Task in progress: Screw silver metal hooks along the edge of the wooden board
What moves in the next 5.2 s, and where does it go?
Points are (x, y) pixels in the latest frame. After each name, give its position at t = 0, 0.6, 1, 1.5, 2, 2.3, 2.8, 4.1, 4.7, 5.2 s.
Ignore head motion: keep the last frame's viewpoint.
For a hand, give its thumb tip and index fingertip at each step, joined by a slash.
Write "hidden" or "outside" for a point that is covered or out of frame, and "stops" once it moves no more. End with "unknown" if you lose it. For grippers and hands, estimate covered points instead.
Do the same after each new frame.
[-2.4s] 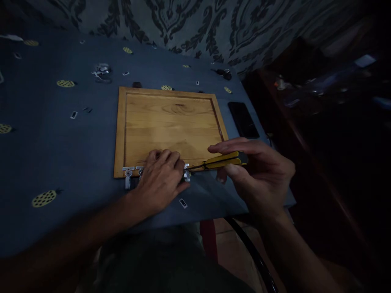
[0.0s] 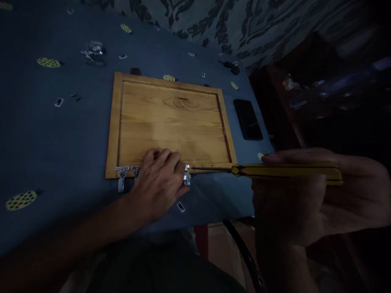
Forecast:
yellow and black screwdriver: (269, 172) (238, 170) (237, 175) (242, 176) (245, 176) (268, 172) (246, 172) (242, 180) (242, 170) (234, 170)
right hand: (271, 171)/(284, 155) (246, 168)/(258, 157) (234, 179)/(250, 162) (228, 179)/(245, 171) (228, 182)/(249, 172) (255, 171)/(295, 162) (242, 170)/(267, 160) (230, 187)/(237, 175) (234, 172)/(253, 160) (230, 169)/(243, 159)

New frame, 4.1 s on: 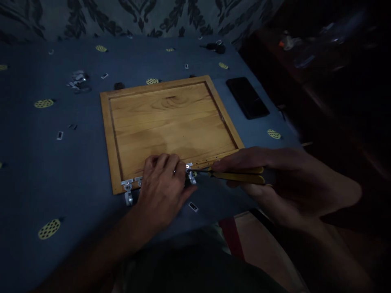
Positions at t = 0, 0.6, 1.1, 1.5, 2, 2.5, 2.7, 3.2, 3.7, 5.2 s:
yellow and black screwdriver: (233, 175) (230, 164) (225, 165) (223, 170) (221, 175) (237, 185) (230, 177) (225, 175) (209, 180) (226, 175)
right hand: (224, 184)/(226, 171) (225, 167)/(238, 153) (222, 164)/(229, 153) (232, 167)/(227, 147) (219, 170)/(229, 165) (256, 174)/(250, 167) (245, 168)/(240, 164) (234, 170)/(228, 161) (209, 181)/(200, 164) (235, 167)/(236, 160)

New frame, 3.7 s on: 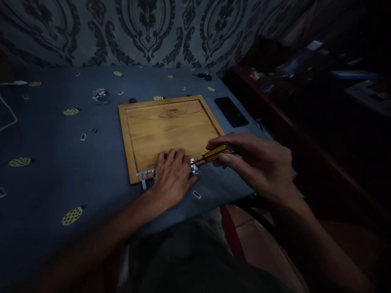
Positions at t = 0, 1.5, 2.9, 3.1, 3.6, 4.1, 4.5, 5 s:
yellow and black screwdriver: (213, 154) (223, 153) (220, 153) (231, 150) (222, 153) (218, 151) (219, 154) (225, 152)
right hand: (213, 154)/(206, 144) (228, 146)/(228, 143) (220, 151)/(220, 145) (238, 142)/(237, 138) (223, 150)/(219, 145) (216, 151)/(220, 147) (213, 154)/(221, 149) (226, 148)/(225, 144)

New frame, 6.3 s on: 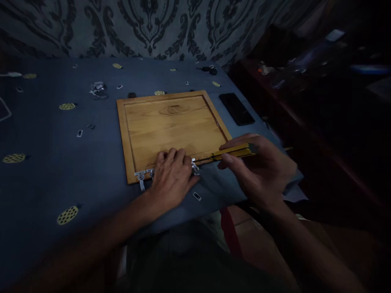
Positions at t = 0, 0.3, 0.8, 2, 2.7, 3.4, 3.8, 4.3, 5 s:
right hand: (218, 153)/(224, 152) (228, 150)/(228, 146) (221, 155)/(221, 151) (209, 161)/(209, 155) (221, 155)/(217, 147) (229, 149)/(224, 145) (239, 146)/(235, 140) (227, 150)/(224, 146) (225, 158)/(219, 148)

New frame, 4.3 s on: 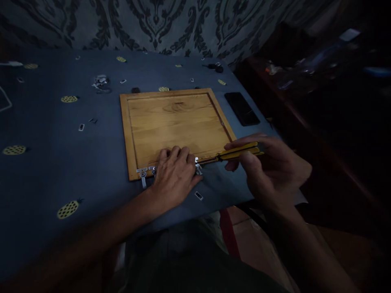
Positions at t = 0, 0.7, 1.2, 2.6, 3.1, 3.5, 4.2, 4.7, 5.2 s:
right hand: (235, 150)/(231, 145) (232, 158)/(226, 148) (226, 152)/(224, 148) (233, 148)/(235, 146) (229, 159)/(228, 141) (223, 152)/(239, 152) (243, 147)/(243, 141) (232, 150)/(232, 146) (223, 156)/(224, 149)

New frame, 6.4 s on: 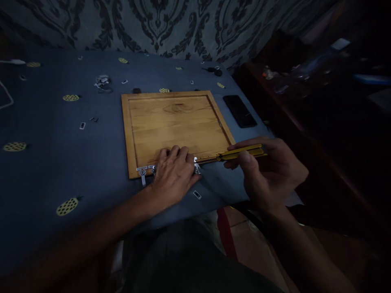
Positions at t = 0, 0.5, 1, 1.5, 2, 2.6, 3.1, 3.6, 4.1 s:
yellow and black screwdriver: (233, 155) (227, 155) (226, 155) (228, 155) (237, 151) (230, 154) (227, 154) (227, 154) (244, 152)
right hand: (235, 151)/(237, 147) (223, 156)/(223, 146) (220, 155)/(225, 154) (228, 156)/(226, 150) (242, 149)/(240, 147) (232, 152)/(229, 150) (225, 153)/(224, 148) (218, 156)/(228, 154) (252, 147)/(251, 145)

